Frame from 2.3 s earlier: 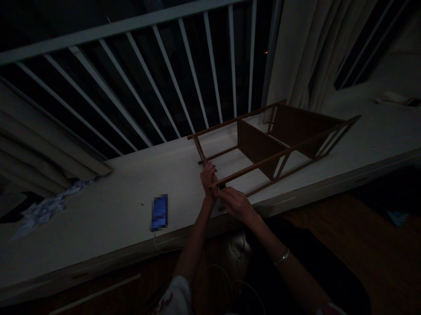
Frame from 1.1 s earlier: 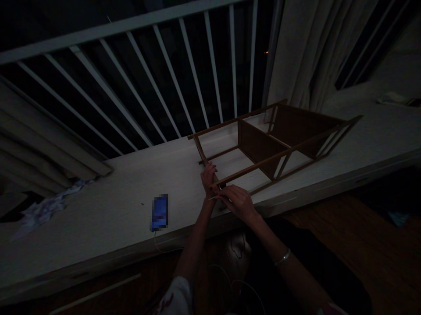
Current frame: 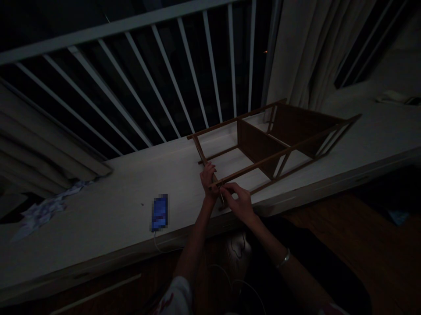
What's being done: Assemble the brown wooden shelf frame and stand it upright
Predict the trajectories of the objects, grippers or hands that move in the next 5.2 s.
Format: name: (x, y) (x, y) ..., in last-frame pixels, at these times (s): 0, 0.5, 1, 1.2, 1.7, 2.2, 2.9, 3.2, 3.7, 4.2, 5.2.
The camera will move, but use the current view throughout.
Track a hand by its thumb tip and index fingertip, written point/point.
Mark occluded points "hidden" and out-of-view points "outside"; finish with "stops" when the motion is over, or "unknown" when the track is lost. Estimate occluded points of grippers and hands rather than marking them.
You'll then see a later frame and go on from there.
right hand: (224, 190)/(222, 189) (224, 190)/(231, 176) (225, 193)/(221, 190) (226, 193)/(221, 188) (228, 192)/(221, 187) (228, 192)/(225, 188) (229, 193)/(224, 190) (228, 195)/(222, 192) (222, 195)/(221, 195) (220, 194)/(222, 190) (220, 197)/(217, 191)

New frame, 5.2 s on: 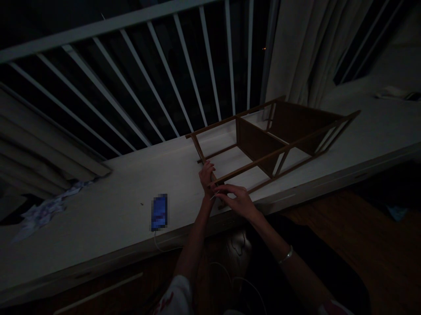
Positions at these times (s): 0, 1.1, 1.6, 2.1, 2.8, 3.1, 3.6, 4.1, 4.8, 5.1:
right hand: (218, 196)/(215, 190) (216, 194)/(215, 193) (216, 193)/(215, 193) (219, 190)/(218, 190) (222, 189)/(223, 182) (223, 190)/(218, 188) (225, 190)/(218, 185) (225, 189)/(223, 180) (225, 192)/(226, 186) (226, 191)/(227, 187)

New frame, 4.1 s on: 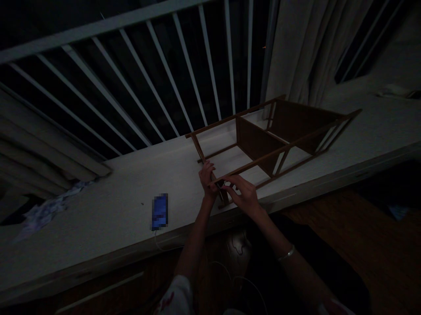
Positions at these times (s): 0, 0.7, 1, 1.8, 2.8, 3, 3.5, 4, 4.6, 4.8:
small metal hex key: (221, 192) (221, 192) (221, 192) (220, 192) (216, 191) (216, 192) (214, 193) (213, 195) stops
left hand: (213, 185)/(216, 170) (213, 186)/(217, 170) (213, 186)/(217, 170) (213, 186)/(217, 170) (213, 180)/(216, 171) (213, 181)/(216, 170) (212, 185)/(217, 170) (213, 177)/(216, 170) (213, 180)/(216, 171) (212, 183)/(216, 170)
right hand: (225, 189)/(222, 180) (225, 192)/(226, 186) (226, 191)/(227, 187) (224, 193)/(221, 188) (221, 194)/(213, 192) (222, 195)/(213, 192) (218, 197)/(214, 192) stops

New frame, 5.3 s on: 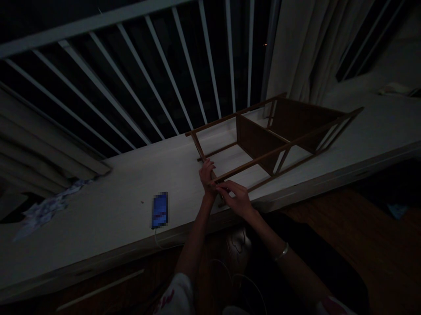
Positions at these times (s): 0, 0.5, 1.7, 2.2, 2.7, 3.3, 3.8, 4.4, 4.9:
right hand: (220, 191)/(217, 189) (222, 187)/(223, 177) (225, 189)/(219, 186) (226, 189)/(221, 183) (225, 190)/(225, 185) (226, 189)/(225, 187) (224, 190)/(223, 186) (224, 191)/(222, 190) (221, 191)/(220, 189)

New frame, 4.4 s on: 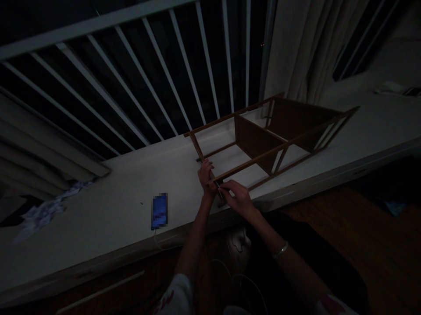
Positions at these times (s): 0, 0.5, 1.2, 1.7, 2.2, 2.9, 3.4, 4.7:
small metal hex key: (220, 191) (218, 188) (216, 189) (216, 190) (213, 192) (209, 193) (210, 189) (219, 192)

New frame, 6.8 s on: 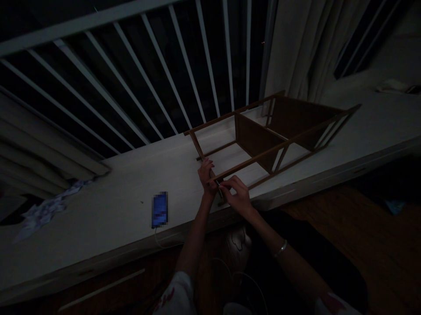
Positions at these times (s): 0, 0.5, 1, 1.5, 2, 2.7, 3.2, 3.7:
small metal hex key: (220, 190) (218, 186) (217, 187) (215, 190) (213, 193) (213, 193) (210, 192) (208, 192)
right hand: (222, 187)/(220, 186) (219, 188)/(220, 186) (219, 188)/(221, 184) (219, 191)/(214, 188) (215, 195)/(213, 187) (215, 195)/(214, 186) (212, 194)/(214, 185) (210, 192)/(215, 187)

